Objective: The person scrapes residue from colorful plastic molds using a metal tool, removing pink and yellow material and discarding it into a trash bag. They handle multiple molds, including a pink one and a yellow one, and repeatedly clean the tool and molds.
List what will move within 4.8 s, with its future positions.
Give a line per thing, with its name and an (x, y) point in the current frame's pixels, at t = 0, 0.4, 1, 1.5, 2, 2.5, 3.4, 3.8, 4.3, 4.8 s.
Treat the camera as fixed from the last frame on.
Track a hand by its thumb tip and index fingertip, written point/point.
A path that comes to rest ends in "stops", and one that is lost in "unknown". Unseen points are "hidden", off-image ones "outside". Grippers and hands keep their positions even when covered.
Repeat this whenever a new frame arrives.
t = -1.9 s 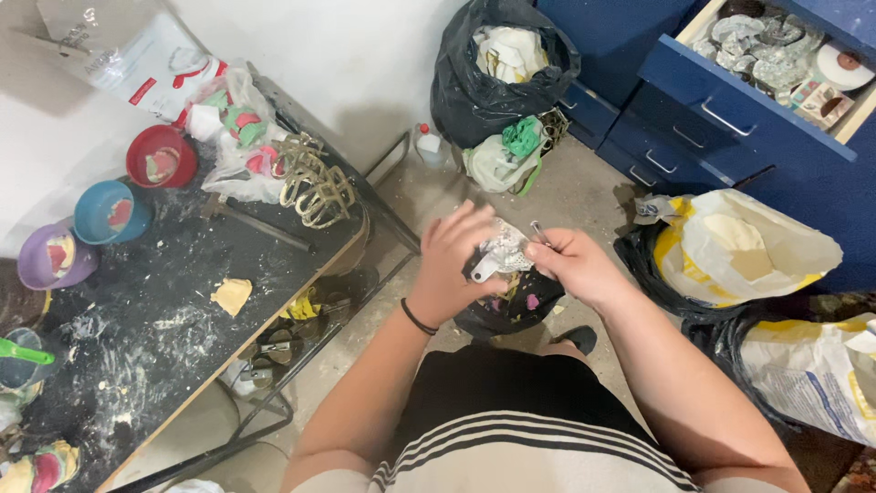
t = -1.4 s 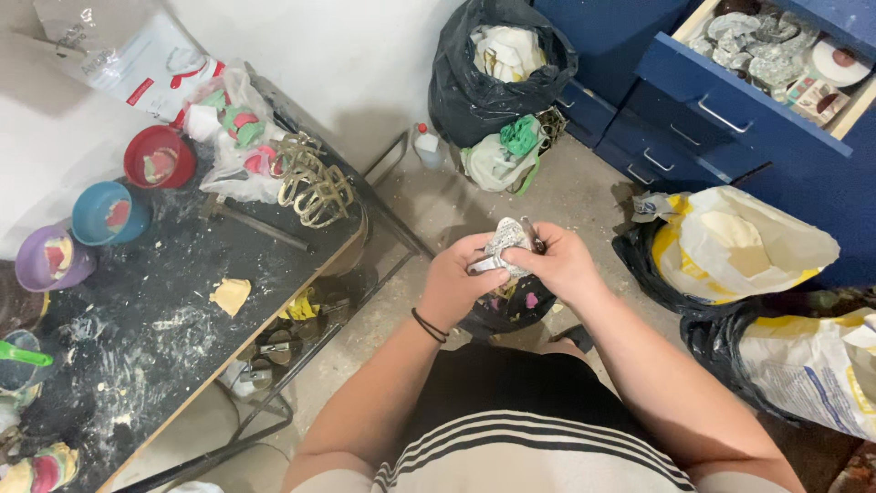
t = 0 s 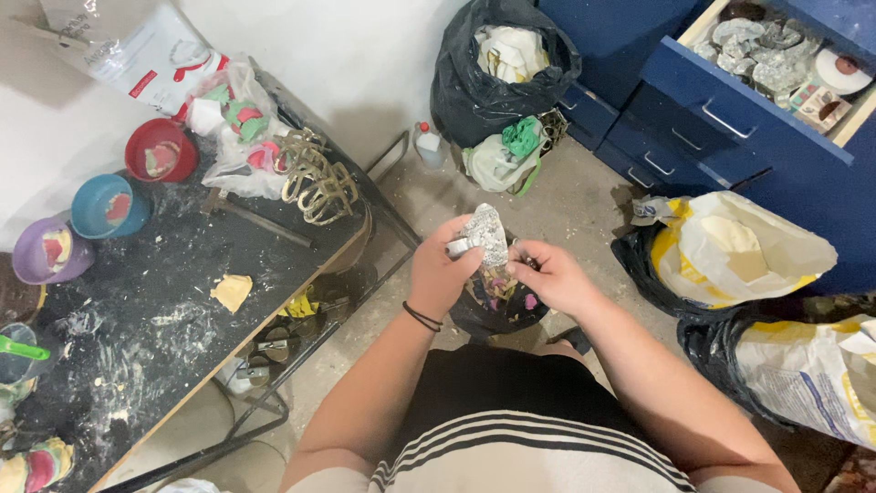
bare perforated metal impression tray: (485, 237) (496, 257) (690, 147) (790, 67) (795, 53) (795, 53) hidden hidden hidden hidden
thin metal scraping tool: (528, 262) (527, 238) (684, 209) hidden hidden hidden (538, 295) (548, 301) (536, 280) (532, 272)
metal tray with pink impression material: hidden hidden outside outside outside (721, 113) (497, 256) (494, 264) (473, 263) (461, 274)
yellow U-shaped plaster dental cast: hidden hidden outside outside outside (736, 96) (482, 248) (478, 260) (457, 258) (446, 252)
left hand: (485, 248)/(471, 218) (491, 265)/(493, 240) (534, 245)/(535, 228) (602, 206)/(600, 196) (617, 200)/(609, 190) (617, 194)/(607, 169) (500, 270)/(496, 239) (496, 275)/(495, 248) (481, 274)/(478, 240) (467, 297)/(470, 243)
right hand: (511, 267)/(508, 263) (519, 238)/(505, 231) (678, 174)/(673, 185) (792, 79)/(780, 112) outside (703, 154)/(755, 137) (500, 284)/(539, 302) (498, 292)/(544, 310) (515, 273)/(526, 288) (524, 276)/(521, 259)

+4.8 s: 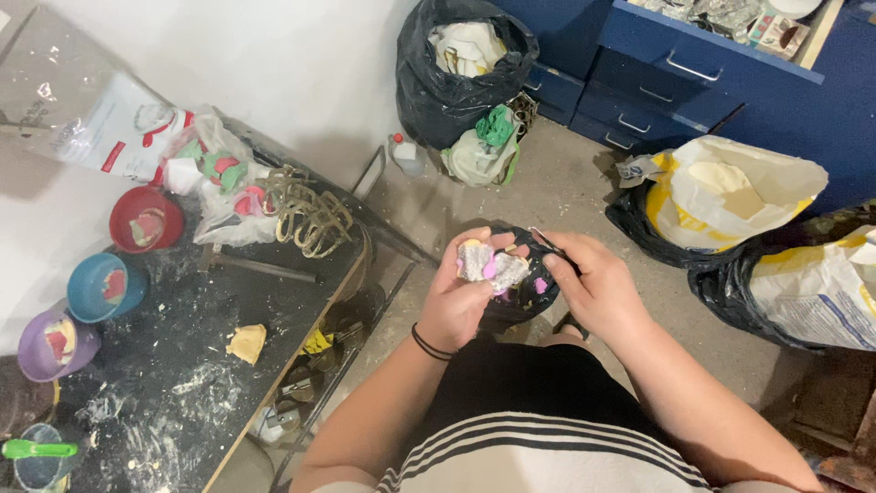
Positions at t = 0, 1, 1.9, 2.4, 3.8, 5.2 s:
thin metal scraping tool: (554, 249) (534, 243) (523, 262) (534, 266) (521, 293) (586, 300)
metal tray with pink impression material: (490, 266) (504, 271) (471, 274) (471, 274) (478, 292) (495, 290)
yellow U-shaped plaster dental cast: (472, 246) hidden (480, 246) (474, 242) (490, 272) (507, 267)
left hand: (494, 289)/(484, 235) (517, 280)/(498, 256) (479, 253)/(489, 236) (478, 249)/(485, 238) (486, 281)/(496, 258) (503, 279)/(505, 257)
right hand: (547, 255)/(540, 239) (519, 243)/(520, 259) (527, 262)/(524, 260) (522, 265)/(522, 264) (519, 284)/(526, 306) (541, 286)/(557, 293)

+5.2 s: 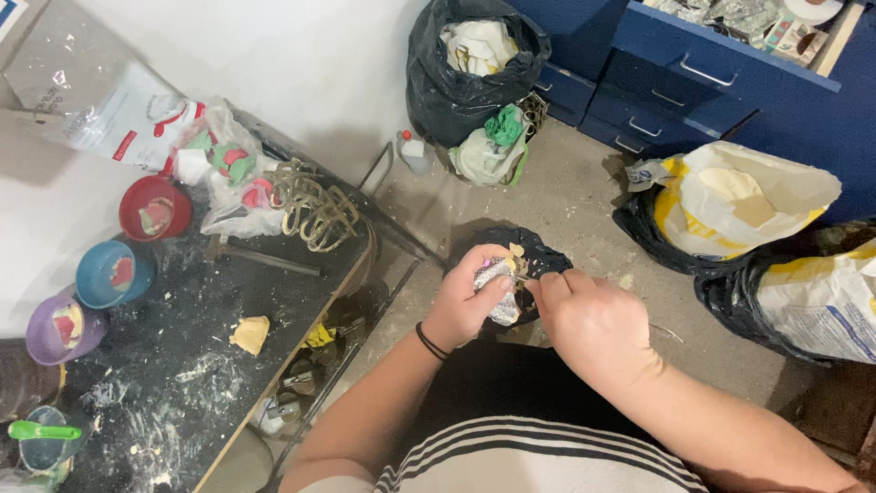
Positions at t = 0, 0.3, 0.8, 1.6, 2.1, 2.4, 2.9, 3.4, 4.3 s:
thin metal scraping tool: (589, 303) (579, 295) (592, 275) (569, 303) (567, 309) (570, 310) (570, 308) (561, 310) (529, 261)
metal tray with pink impression material: (497, 289) (495, 297) (479, 274) (474, 259) (472, 262) (476, 265) (478, 262) (475, 264) (484, 239)
yellow U-shaped plaster dental cast: (509, 267) (506, 273) (483, 246) (478, 231) (480, 236) (488, 240) (490, 239) (487, 239) (471, 229)
left hand: (506, 279)/(508, 257) (506, 287)/(512, 265) (481, 253)/(487, 238) (481, 241)/(477, 223) (483, 246)/(479, 226) (489, 249)/(484, 229) (491, 246)/(487, 228) (488, 248)/(485, 230) (488, 266)/(470, 209)
right hand: (543, 287)/(559, 294) (537, 283)/(543, 287) (552, 270)/(560, 278) (526, 293)/(537, 288) (522, 297)/(532, 296) (524, 301)/(535, 303) (526, 300)/(536, 300) (513, 296)/(526, 301) (512, 269)/(540, 279)

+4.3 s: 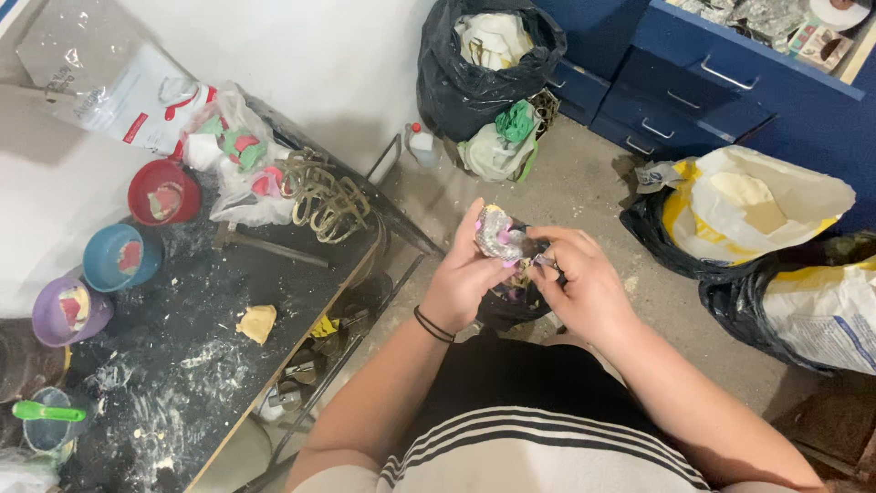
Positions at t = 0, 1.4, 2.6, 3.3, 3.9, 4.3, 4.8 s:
thin metal scraping tool: (545, 262) (555, 257) hidden (625, 211) (617, 223) (613, 223) (497, 211)
metal tray with pink impression material: (498, 237) (511, 251) (545, 258) (586, 246) (588, 261) (583, 258) (477, 250)
yellow U-shaped plaster dental cast: (485, 226) (500, 253) (512, 275) (517, 267) (516, 267) (510, 269) (416, 284)
left hand: (502, 264)/(484, 206) (526, 272)/(495, 210) (529, 291)/(516, 246) (526, 296)/(510, 222) (525, 302)/(496, 209) (517, 301)/(498, 235) (440, 308)/(403, 251)
right hand: (527, 269)/(555, 280) (520, 272)/(549, 278) (557, 241)/(558, 260) (592, 213)/(609, 215) (591, 215)/(595, 224) (581, 219)/(587, 223) (479, 227)/(489, 224)

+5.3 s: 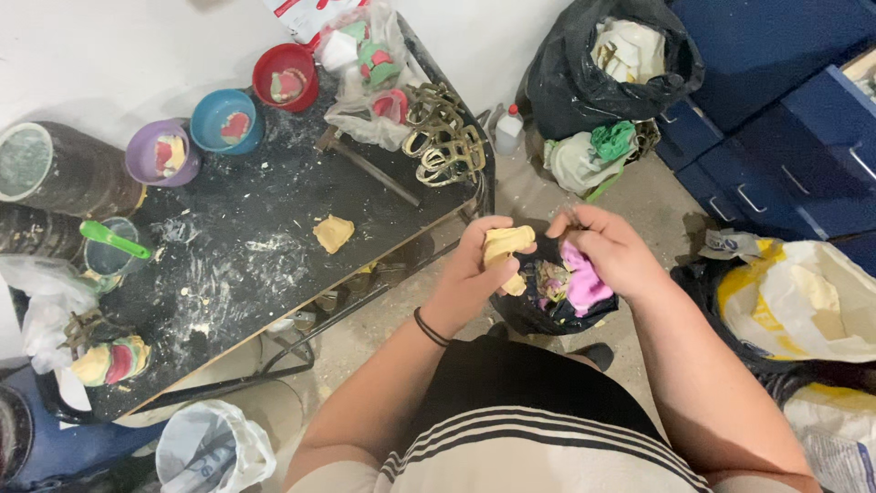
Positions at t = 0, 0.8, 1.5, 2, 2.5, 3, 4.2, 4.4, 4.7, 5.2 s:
thin metal scraping tool: (572, 227) (624, 264) (659, 239) (640, 248) (627, 248) (648, 252) (715, 258) (700, 273) (692, 280) (676, 271)
metal tray with pink impression material: (583, 279) (634, 311) (660, 295) (640, 294) (659, 302) (635, 271) (620, 251) (628, 249) (631, 246) (620, 242)
yellow U-shaped plaster dental cast: (508, 251) (601, 257) (618, 242) (615, 257) (606, 252) (475, 221) (378, 220) stops
left hand: (516, 262)/(510, 224) (592, 266)/(598, 247) (601, 258)/(605, 243) (597, 281)/(598, 269) (593, 276)/(598, 256) (466, 229)/(471, 206) (628, 228)/(633, 234) (633, 218)/(643, 231) (647, 229)/(649, 226) (637, 227)/(634, 219)
right hand: (564, 238)/(553, 238) (603, 273)/(612, 288) (636, 240)/(631, 252) (614, 245)/(624, 268) (624, 244)/(617, 254) (626, 229)/(621, 237) (694, 269)/(692, 262) (701, 282)/(697, 261) (700, 293)/(695, 280) (687, 285)/(683, 275)

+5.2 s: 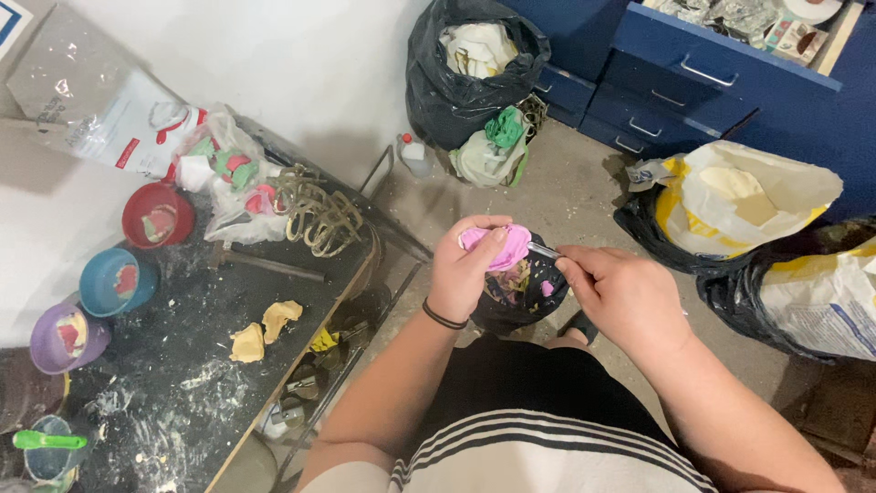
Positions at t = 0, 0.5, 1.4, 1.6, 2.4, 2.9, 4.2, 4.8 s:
thin metal scraping tool: (550, 253) (547, 257) (541, 275) (539, 277) (545, 281) (543, 246) (544, 285) (538, 284)
metal tray with pink impression material: (497, 245) (494, 249) (501, 269) (502, 270) (510, 264) (479, 247) (489, 272) (485, 253)
left hand: (503, 228)/(501, 219) (499, 233)/(498, 223) (510, 252)/(513, 246) (509, 249)/(516, 242) (507, 245)/(520, 223) (469, 231)/(491, 217) (479, 253)/(504, 240) (477, 248)/(486, 220)
right hand: (562, 262)/(559, 253) (561, 267)/(559, 257) (546, 283)/(552, 281) (537, 281)/(544, 280) (529, 280)/(560, 283) (542, 265)/(549, 245) (492, 283)/(529, 296) (519, 291)/(551, 293)

